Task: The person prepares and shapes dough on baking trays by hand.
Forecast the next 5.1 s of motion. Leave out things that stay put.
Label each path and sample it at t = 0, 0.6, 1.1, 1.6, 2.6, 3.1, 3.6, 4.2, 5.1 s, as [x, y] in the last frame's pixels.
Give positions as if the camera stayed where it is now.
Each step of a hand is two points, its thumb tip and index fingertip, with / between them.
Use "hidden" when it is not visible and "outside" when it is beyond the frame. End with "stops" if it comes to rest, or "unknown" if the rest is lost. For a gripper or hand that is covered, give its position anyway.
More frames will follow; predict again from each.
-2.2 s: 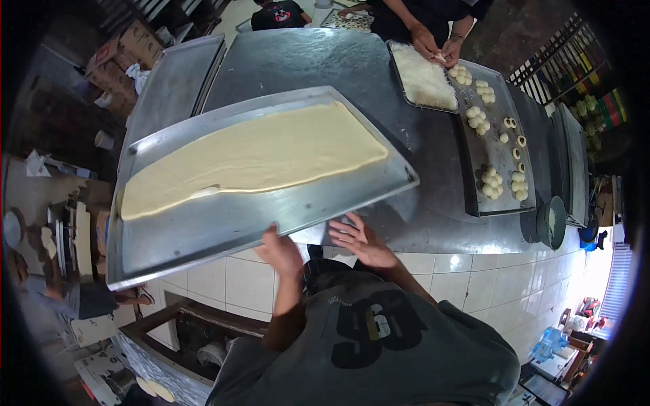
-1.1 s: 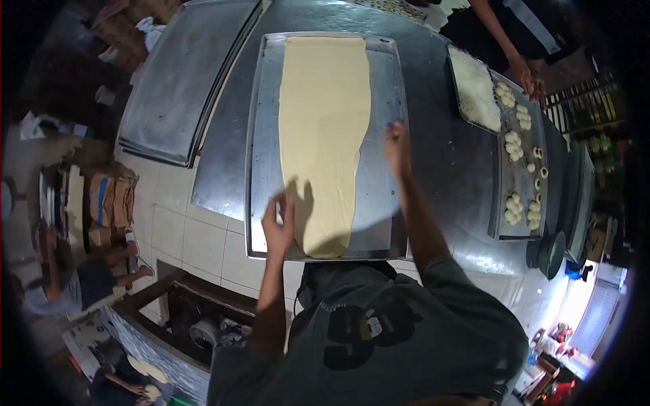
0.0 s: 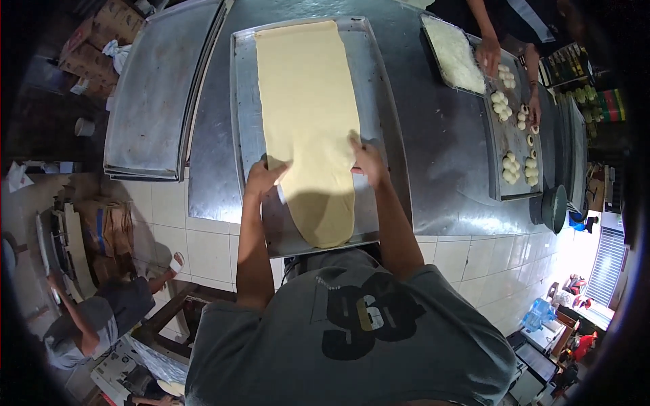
rectangular dough sheet: [310, 132] [312, 133] [313, 134] [313, 138] [316, 150] [315, 146] [316, 147] [314, 150] [313, 138]
left hand: [281, 161]/[274, 165] [284, 180]/[279, 180] [293, 204]/[274, 189] [299, 223]/[295, 217] [294, 243]/[287, 221] [286, 245]/[283, 241] [285, 245]/[281, 241] [282, 242]/[273, 245] [286, 190]/[277, 192]
right hand: [353, 140]/[353, 147] [347, 167]/[352, 164] [351, 185]/[359, 177] [355, 205]/[356, 197] [373, 228]/[371, 216] [375, 231]/[377, 229] [378, 231]/[380, 229] [364, 227]/[366, 229] [347, 136]/[365, 136]

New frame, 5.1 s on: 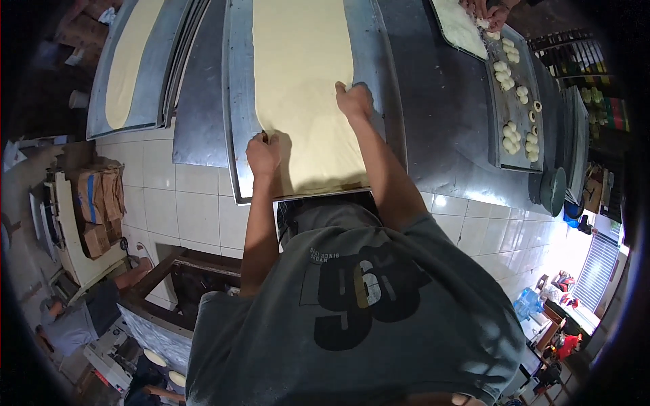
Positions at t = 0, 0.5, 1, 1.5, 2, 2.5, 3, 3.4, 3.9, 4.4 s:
metal baking tray: [310, 83] [310, 83] [310, 83] [310, 83] [310, 83] [313, 67] [306, 35] [240, 106] stops
rectangular dough sheet: [306, 85] [307, 85] [308, 88] [308, 86] [303, 69] [309, 66] [310, 44] [325, 44] stops
metal baking tray: [135, 56] [135, 56] [135, 56] [135, 56] [135, 56] [135, 56] [135, 56] [135, 56] [149, 52] [145, 40]
oval dough sheet: [129, 56] [129, 56] [129, 56] [129, 56] [129, 56] [129, 56] [129, 56] [129, 56] [135, 54] [131, 42]
left hand: [275, 134]/[265, 138] [267, 145]/[259, 148] [270, 156]/[260, 154] [272, 183]/[265, 178] [260, 104]/[250, 94] [235, 114]/[229, 127] [216, 78]/[212, 79] [150, 98]/[141, 96] [135, 134]/[135, 144] [115, 115]/[116, 112]
right hand: [341, 84]/[361, 86] [346, 94]/[363, 103] [351, 124]/[368, 130] [357, 128]/[370, 121] [344, 71]/[351, 64] [399, 127]/[406, 135] [370, 69]/[377, 62] [379, 97]/[391, 87] [402, 86]/[412, 85] [382, 91]/[391, 85]

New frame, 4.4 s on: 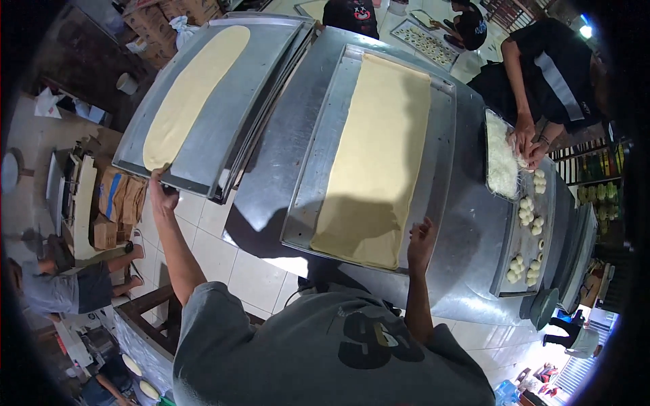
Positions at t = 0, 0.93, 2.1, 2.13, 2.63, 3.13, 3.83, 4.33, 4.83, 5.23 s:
metal baking tray: [205, 101] [358, 161] [387, 176] stops
oval dough sheet: [190, 94] [339, 155] [369, 160] [370, 160] [376, 166] [377, 166] [379, 173] [378, 176] stops
left hand: [163, 172]/[164, 168] [362, 260]/[366, 259] [359, 207]/[345, 203] [358, 208]/[346, 204] [362, 232]/[355, 216] [368, 238]/[358, 218] [373, 249]/[364, 237] [355, 265]/[355, 247] [351, 266]/[347, 256] [349, 266]/[343, 261]
right hand: [416, 226]/[424, 219] [433, 199]/[428, 198] [396, 200]/[406, 195] [398, 201]/[405, 195] [418, 223]/[418, 210] [419, 237]/[418, 217] [416, 242]/[416, 229] [432, 250]/[428, 240] [433, 248]/[434, 244] [436, 250]/[436, 246]

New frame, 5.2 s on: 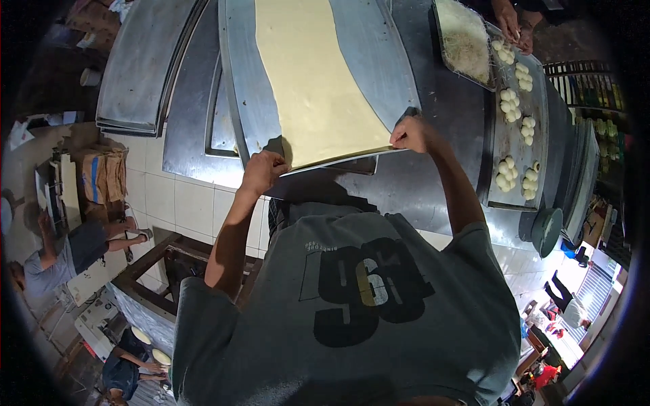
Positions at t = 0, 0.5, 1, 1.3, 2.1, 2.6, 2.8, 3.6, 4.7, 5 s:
left hand: [289, 169]/[283, 164] [286, 168]/[273, 164] [299, 175]/[294, 161] [297, 179]/[300, 164] [304, 158]/[272, 131] [282, 109]/[276, 115] [278, 110]/[276, 116] [287, 141]/[284, 123] [276, 55]/[261, 58] [266, 44]/[270, 48]
right hand: [396, 146]/[396, 142] [400, 142]/[406, 134] [358, 143]/[363, 149] [336, 142]/[339, 150] [335, 114]/[338, 107] [367, 78]/[374, 86] [372, 82]/[376, 84] [381, 121]/[379, 113] [329, 44]/[343, 49] [359, 31]/[362, 40]

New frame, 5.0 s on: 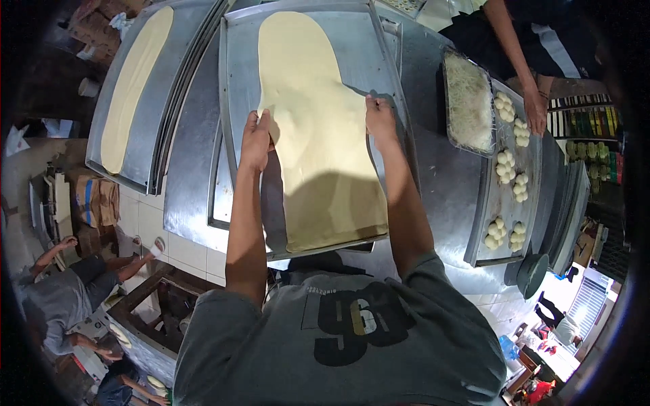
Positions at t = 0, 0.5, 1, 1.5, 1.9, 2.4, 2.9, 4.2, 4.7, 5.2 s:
oval dough sheet: [315, 130] [316, 134] [317, 135] [317, 138] [316, 142] [318, 143] [315, 138] [311, 117] [313, 117] [310, 121]
left hand: [269, 113]/[273, 116] [276, 137]/[271, 136] [277, 158]/[269, 148] [283, 184]/[279, 174] [280, 197]/[278, 191] [285, 208]/[284, 201] [288, 233]/[282, 229] [261, 49]/[255, 58] [267, 70]/[260, 78] [262, 81]/[253, 89]
right hand: [365, 97]/[366, 105] [352, 120]/[359, 125] [365, 138]/[369, 126] [370, 160]/[369, 154] [376, 171]/[374, 168] [376, 186]/[374, 179] [380, 205]/[382, 200] [328, 37]/[340, 49] [327, 59]/[344, 64] [339, 65]/[347, 74]

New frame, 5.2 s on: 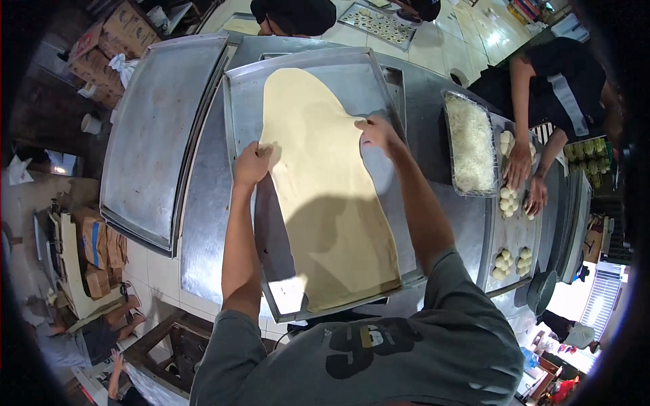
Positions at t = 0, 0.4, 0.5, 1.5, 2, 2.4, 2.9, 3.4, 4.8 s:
metal baking tray: [320, 181] [320, 181] [320, 181] [320, 181] [320, 181] [320, 181] [326, 178] [321, 174] [222, 198]
oval dough sheet: [323, 188] [318, 189] [329, 188] [326, 190] [326, 189] [330, 196] [329, 203] [320, 185] [190, 198]
left hand: [273, 149]/[264, 156] [274, 172]/[263, 172] [282, 182]/[269, 179] [294, 225]/[280, 220] [298, 244]/[284, 237] [296, 260]/[288, 255] [241, 222]/[234, 219] [234, 138]/[233, 132] [182, 312]/[174, 277]
right hand: [348, 128]/[356, 135] [345, 154]/[359, 152] [351, 161]/[367, 153] [366, 186]/[379, 183] [373, 202]/[390, 200] [388, 204]/[394, 196] [405, 237]/[409, 233] [344, 287]/[346, 286] [354, 174]/[343, 170]

